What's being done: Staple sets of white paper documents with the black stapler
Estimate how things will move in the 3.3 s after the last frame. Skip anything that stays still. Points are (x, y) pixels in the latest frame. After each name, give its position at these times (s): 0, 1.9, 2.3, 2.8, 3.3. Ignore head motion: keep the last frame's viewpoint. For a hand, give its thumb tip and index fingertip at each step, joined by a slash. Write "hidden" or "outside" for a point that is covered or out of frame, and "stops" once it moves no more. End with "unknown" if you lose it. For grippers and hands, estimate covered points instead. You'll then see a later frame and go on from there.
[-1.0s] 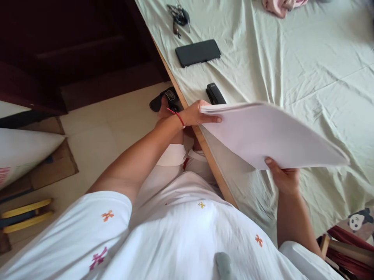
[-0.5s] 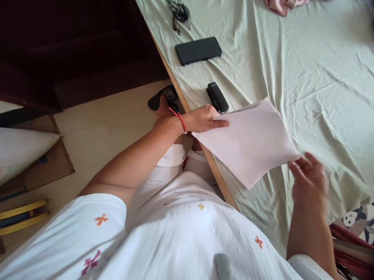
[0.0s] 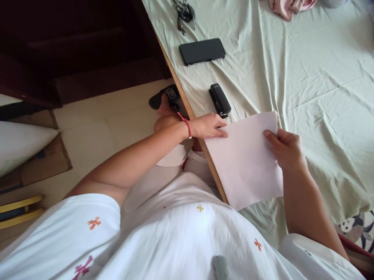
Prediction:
stack of white paper sheets: (247, 159) hidden (246, 165) (241, 167) (241, 167)
left hand: (228, 136)/(218, 137) (225, 115)/(230, 113) (226, 112)/(231, 99) (153, 153)/(155, 140) (153, 131)/(139, 111)

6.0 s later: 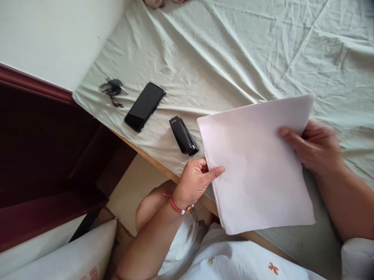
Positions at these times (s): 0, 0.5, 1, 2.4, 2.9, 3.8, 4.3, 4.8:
stack of white paper sheets: (258, 165) (266, 176) (268, 177) (260, 171) (261, 171) (261, 172) (261, 170) (257, 174)
left hand: (228, 166)/(223, 170) (216, 152)/(210, 148) (208, 151)/(209, 156) (201, 142)/(206, 144) (200, 142)/(202, 141) (202, 142)/(203, 139) (204, 142)/(210, 147) (205, 140)/(209, 142)
right hand: (281, 130)/(276, 127) (276, 135)/(276, 131) (281, 132)/(282, 139) (280, 132)/(283, 137) (281, 131)/(285, 139) (283, 128)/(283, 127) (287, 125)/(285, 124) (287, 127)/(291, 132)

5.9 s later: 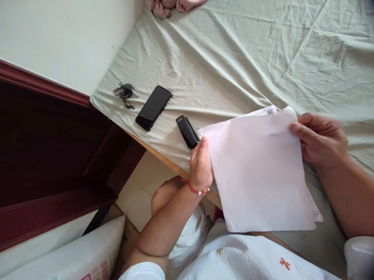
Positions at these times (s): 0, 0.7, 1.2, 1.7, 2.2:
stack of white paper sheets: (258, 171) (260, 171) (259, 169) (262, 143) (268, 137)
left hand: (207, 135)/(211, 135) (210, 136)/(216, 144) (208, 135)/(213, 139) (203, 124)/(206, 120) (216, 127)/(231, 120)
right hand: (289, 126)/(294, 133) (287, 128)/(290, 133) (285, 126)/(288, 130) (340, 130)/(331, 141) (311, 212)/(289, 202)

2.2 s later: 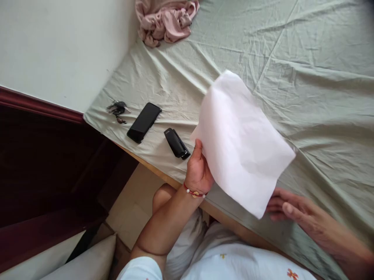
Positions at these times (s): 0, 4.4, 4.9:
stack of white paper sheets: (243, 144) (267, 175) (259, 191)
left hand: (198, 138)/(212, 131) (216, 174)/(211, 188) (192, 162)/(192, 170)

